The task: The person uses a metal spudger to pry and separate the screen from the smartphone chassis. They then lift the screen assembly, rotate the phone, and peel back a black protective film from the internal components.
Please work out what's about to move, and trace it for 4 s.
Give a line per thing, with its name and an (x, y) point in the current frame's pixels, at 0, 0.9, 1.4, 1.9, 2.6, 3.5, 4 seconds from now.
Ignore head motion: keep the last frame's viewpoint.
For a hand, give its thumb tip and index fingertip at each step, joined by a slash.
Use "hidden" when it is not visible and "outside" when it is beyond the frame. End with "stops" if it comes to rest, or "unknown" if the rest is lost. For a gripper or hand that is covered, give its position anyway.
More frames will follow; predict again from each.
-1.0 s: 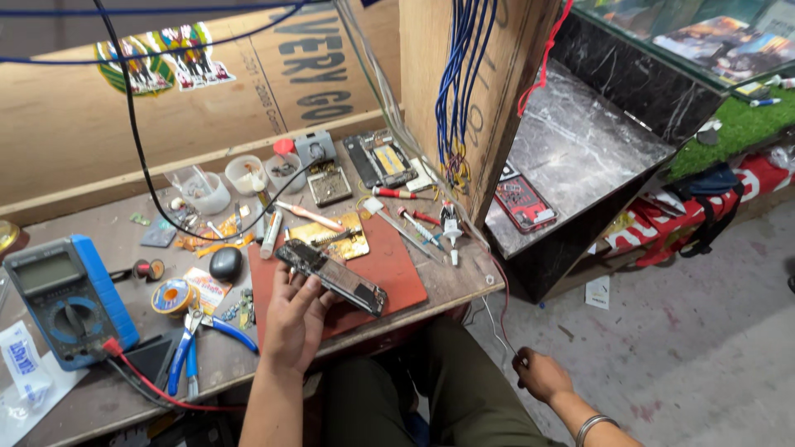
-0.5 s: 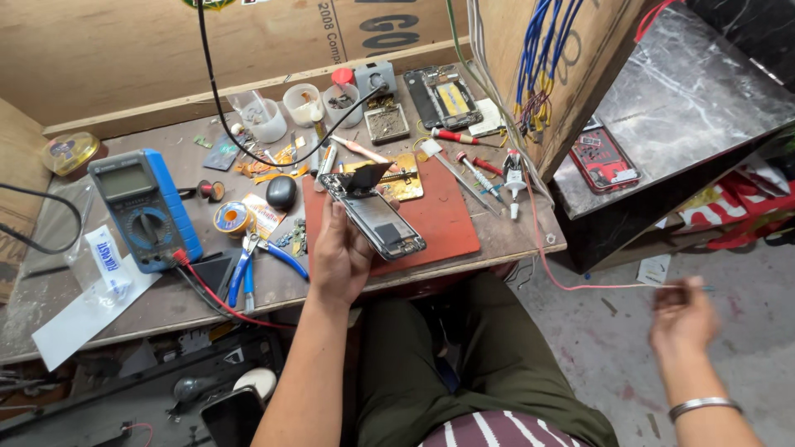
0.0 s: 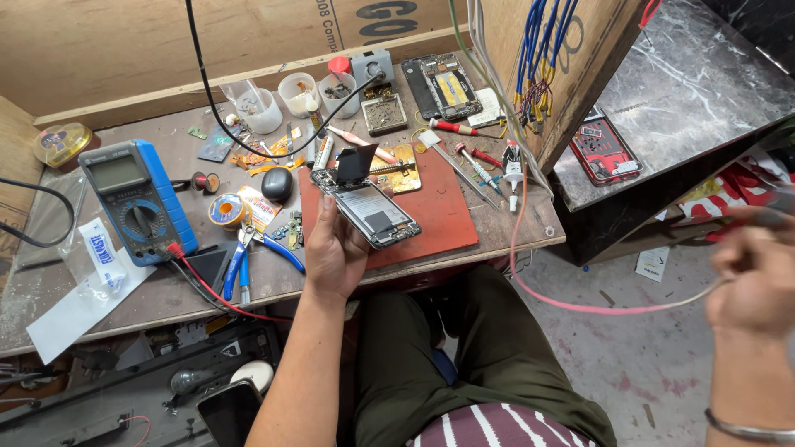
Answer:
opened smartphone: (366, 205) (353, 218) (352, 217) (348, 215) (352, 213) (359, 217) (360, 219)
pink charging cable with blue plug: (578, 308) (527, 327) (525, 325) (525, 322) (413, 299) (425, 313) (455, 350)
left hand: (326, 195)/(360, 177) (313, 199)/(325, 163) (348, 209)/(345, 172) (359, 217)/(353, 181) (359, 214)/(347, 169) (366, 216)/(356, 173) (366, 212)/(332, 165)
right hand: (756, 235)/(736, 219) (396, 292)/(396, 281) (393, 283)/(393, 275) (392, 274)/(392, 266) (405, 197)/(402, 194) (392, 210)/(393, 203) (391, 203)/(389, 196)

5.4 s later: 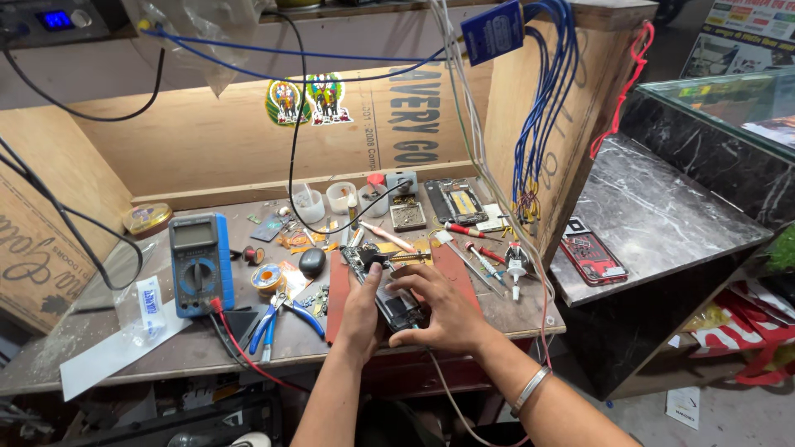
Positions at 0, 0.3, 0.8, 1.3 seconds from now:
opened smartphone: (385, 289) (390, 284) (414, 263) (438, 255)
pink charging cable with blue plug: (484, 442) (496, 440) (506, 438) (509, 439)
left hand: (375, 268)/(379, 254) (364, 263)/(389, 254) (393, 279)/(392, 249) (379, 277)/(369, 253)
right hand: (392, 340)/(393, 287) (396, 326)/(398, 279) (431, 281)/(425, 256) (451, 263)/(447, 246)

